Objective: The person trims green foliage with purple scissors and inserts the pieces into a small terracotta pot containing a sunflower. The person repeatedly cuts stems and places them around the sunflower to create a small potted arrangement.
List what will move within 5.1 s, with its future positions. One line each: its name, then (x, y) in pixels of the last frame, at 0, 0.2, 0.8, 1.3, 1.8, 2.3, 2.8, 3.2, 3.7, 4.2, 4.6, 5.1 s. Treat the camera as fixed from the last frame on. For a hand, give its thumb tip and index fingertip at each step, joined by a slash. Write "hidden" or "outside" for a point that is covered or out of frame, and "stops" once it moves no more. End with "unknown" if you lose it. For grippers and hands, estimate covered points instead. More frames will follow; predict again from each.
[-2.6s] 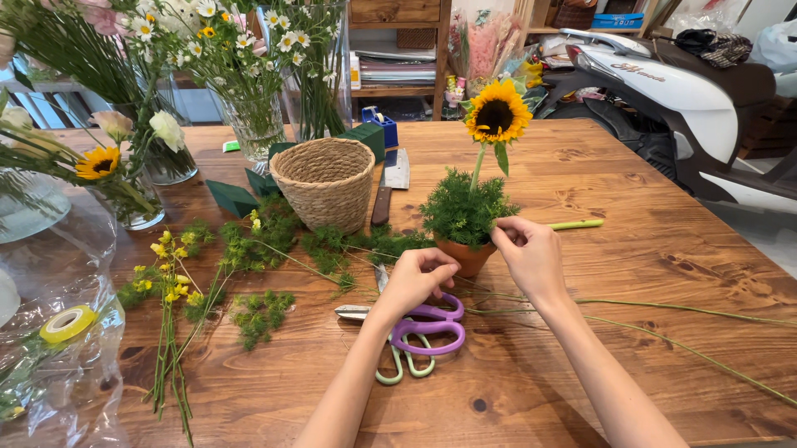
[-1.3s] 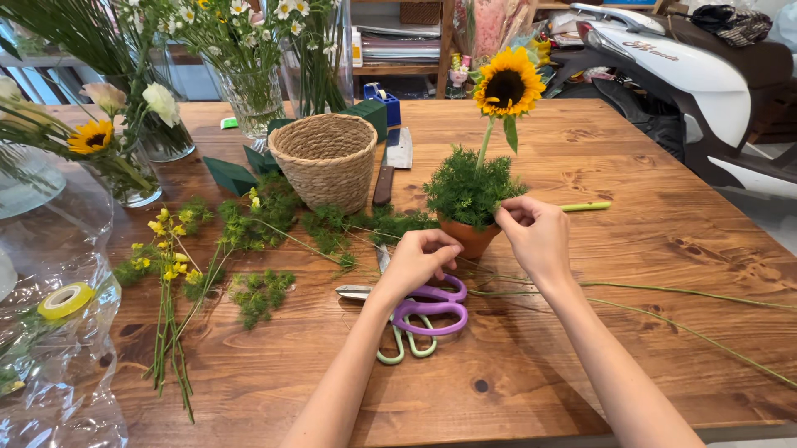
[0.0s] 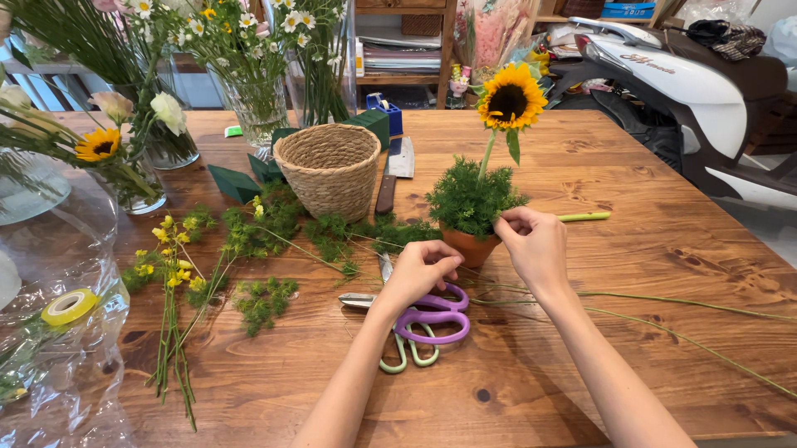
purple-handled scissors: (413, 311) (413, 311) (413, 311) (413, 311) (413, 311) (413, 311) (409, 306) (404, 300) (427, 270) (436, 281) (429, 290) (413, 290)
small green foliage sprig: (498, 217) (505, 223) (514, 223) stops
left hand: (459, 263)/(463, 258) (458, 262)/(462, 257) (457, 263)/(462, 258) (456, 261)/(462, 257) (440, 252)/(445, 249) (404, 230)/(408, 226) (309, 220)/(314, 216) (292, 237)/(299, 238) (351, 267)/(358, 255) (357, 263)/(360, 260) stops
right hand: (500, 224)/(496, 218) (507, 223)/(506, 215) (511, 229)/(511, 210) (515, 228)/(526, 192) (534, 219)/(531, 181) (434, 278)/(412, 277) (417, 307)/(401, 281) (410, 316)/(399, 289) (427, 286)/(423, 258) (440, 301)/(437, 270) (435, 310)/(429, 276) (413, 306)/(413, 273)

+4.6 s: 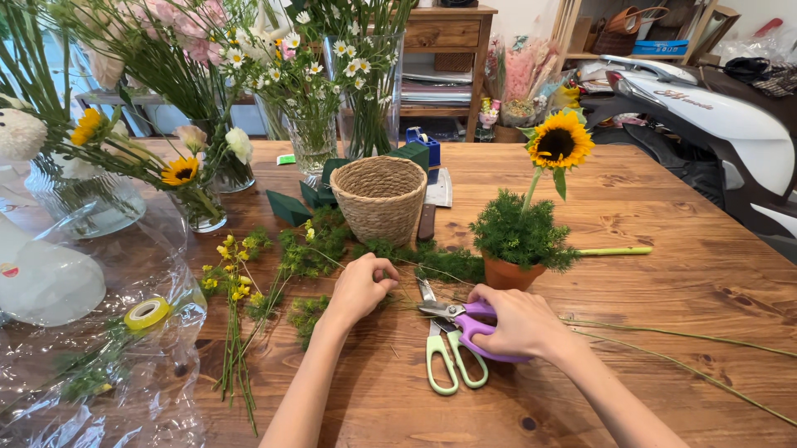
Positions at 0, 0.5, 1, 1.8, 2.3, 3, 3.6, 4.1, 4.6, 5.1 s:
purple-handled scissors: (470, 320) (454, 318) (451, 307) (448, 315) (445, 313) (448, 317) (452, 319) stops
thin wispy foliage sprig: (396, 290) (397, 291) (388, 291) (390, 292) (393, 291) (392, 289) (408, 270) (460, 261) stops
left hand: (395, 287)/(397, 285) (397, 285)/(400, 282) (387, 281)/(390, 278) (392, 281)/(395, 278) (396, 283)/(398, 279) (396, 279)/(398, 275) (406, 264)/(409, 262) (454, 262)/(458, 261) (449, 253)/(446, 250) (450, 261)/(448, 253)
right hand: (477, 339)/(470, 306) (456, 334)/(454, 302) (451, 326)/(454, 294) (445, 334)/(449, 301) (443, 334)/(449, 299) (444, 336)/(455, 302) (454, 335)/(458, 306) (455, 270)/(445, 274) (445, 267)/(435, 272) (454, 272)/(445, 273)

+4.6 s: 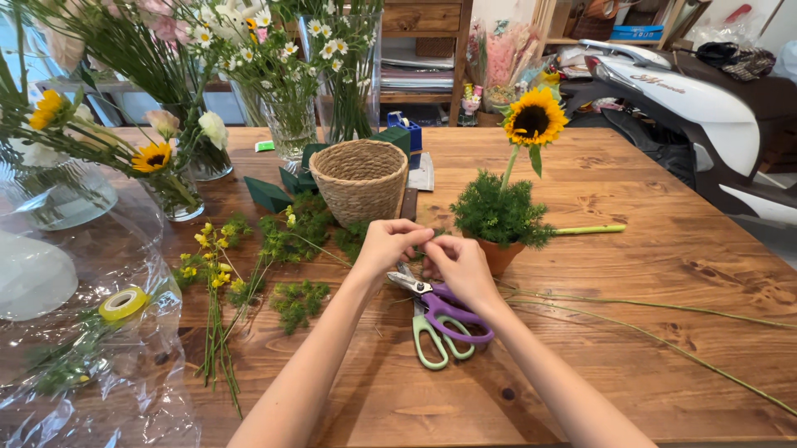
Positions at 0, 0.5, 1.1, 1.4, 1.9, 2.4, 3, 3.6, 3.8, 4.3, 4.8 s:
thin wispy foliage sprig: (436, 236) (438, 237) (442, 226) (476, 214) (541, 183) (545, 204) (561, 208) (542, 204) (535, 203) (524, 211) (521, 212)
left hand: (431, 233)/(428, 231) (432, 241)/(430, 234) (441, 244)/(441, 235) (443, 227)/(446, 229) (452, 231)/(455, 229) (487, 259)/(467, 224) (450, 229)/(454, 216) (447, 230)/(451, 224) stops
right hand: (427, 247)/(417, 252) (436, 252)/(427, 252) (442, 248)/(435, 245) (477, 226)/(472, 222) (548, 188)/(549, 184) (536, 207)/(539, 206) (540, 227)/(543, 225) (526, 219)/(529, 210) (520, 217)/(521, 211) (521, 222)/(520, 212) (523, 225)/(518, 215)

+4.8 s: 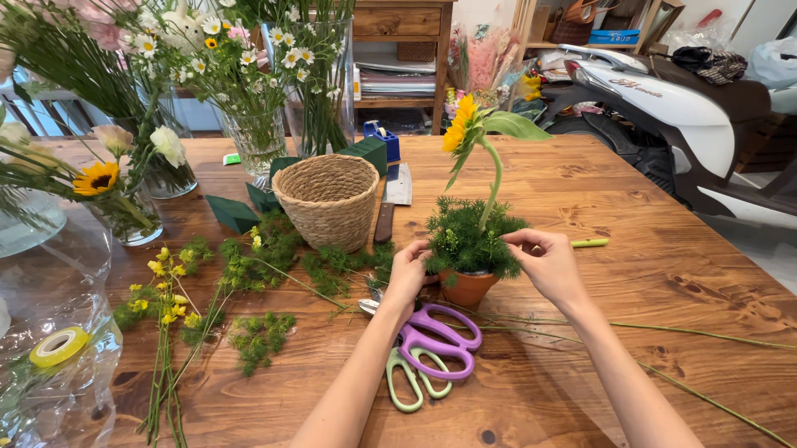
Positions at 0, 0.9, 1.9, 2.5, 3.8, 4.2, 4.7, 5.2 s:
right hand: (507, 248)/(501, 238) (509, 249)/(502, 243) (511, 251)/(504, 245) (512, 252)/(506, 246) (512, 250)/(505, 246) (514, 250)/(505, 244) (517, 252)/(507, 245) (547, 264)/(518, 237)

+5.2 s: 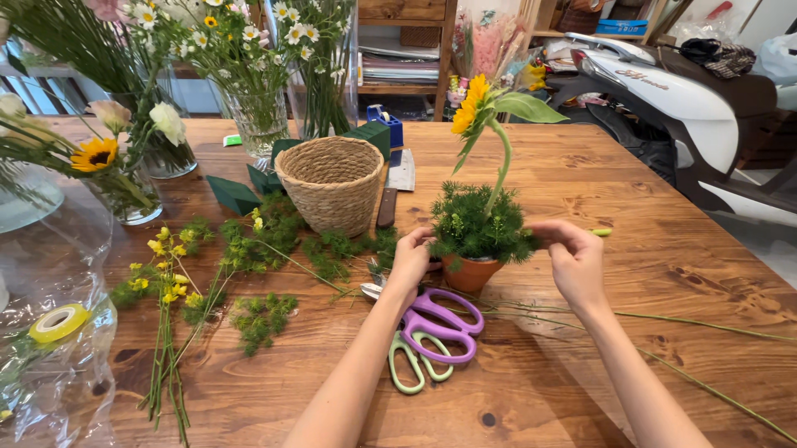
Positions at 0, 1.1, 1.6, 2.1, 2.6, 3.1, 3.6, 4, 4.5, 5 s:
left hand: (436, 239)/(440, 234) (428, 245)/(439, 234) (419, 242)/(426, 228) (406, 219)/(414, 208) (355, 226)/(365, 216) (331, 226)/(336, 218) (281, 238)/(290, 227) (328, 242)/(333, 239) (323, 252)/(333, 243) (346, 260)/(346, 256)
right hand: (552, 252)/(524, 224) (522, 244)/(519, 228) (527, 254)/(529, 225) (496, 267)/(501, 261) (485, 281)/(470, 301) (423, 281)/(408, 297) (438, 291)/(417, 300) (439, 294)/(419, 305) (437, 297)/(421, 300) (426, 322)/(414, 299)

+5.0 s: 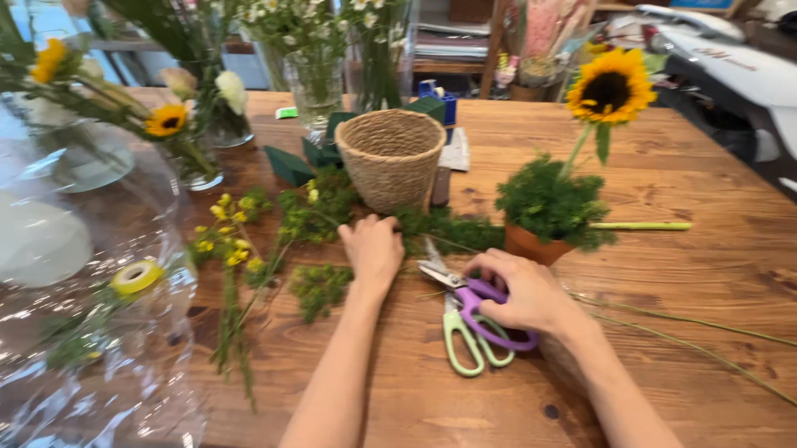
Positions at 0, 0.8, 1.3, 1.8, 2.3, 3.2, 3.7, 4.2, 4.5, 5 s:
purple-handled scissors: (474, 296) (473, 285) (485, 268) (483, 272) (480, 273) (479, 271) (479, 273) (482, 271) stops
left hand: (398, 236)/(397, 232) (411, 223)/(415, 218) (422, 216)/(415, 204) (425, 215)/(421, 206) (421, 211)/(417, 202) (429, 232)/(416, 194) (431, 236)/(420, 198) (406, 214)/(408, 195) (433, 241)/(431, 232) (420, 226)/(423, 218)
right hand: (485, 304)/(473, 279) (479, 316)/(463, 273) (483, 243)/(460, 275) (479, 246)/(458, 285) (471, 249)/(461, 287) (460, 287)/(469, 261) (468, 283)/(469, 260) stops

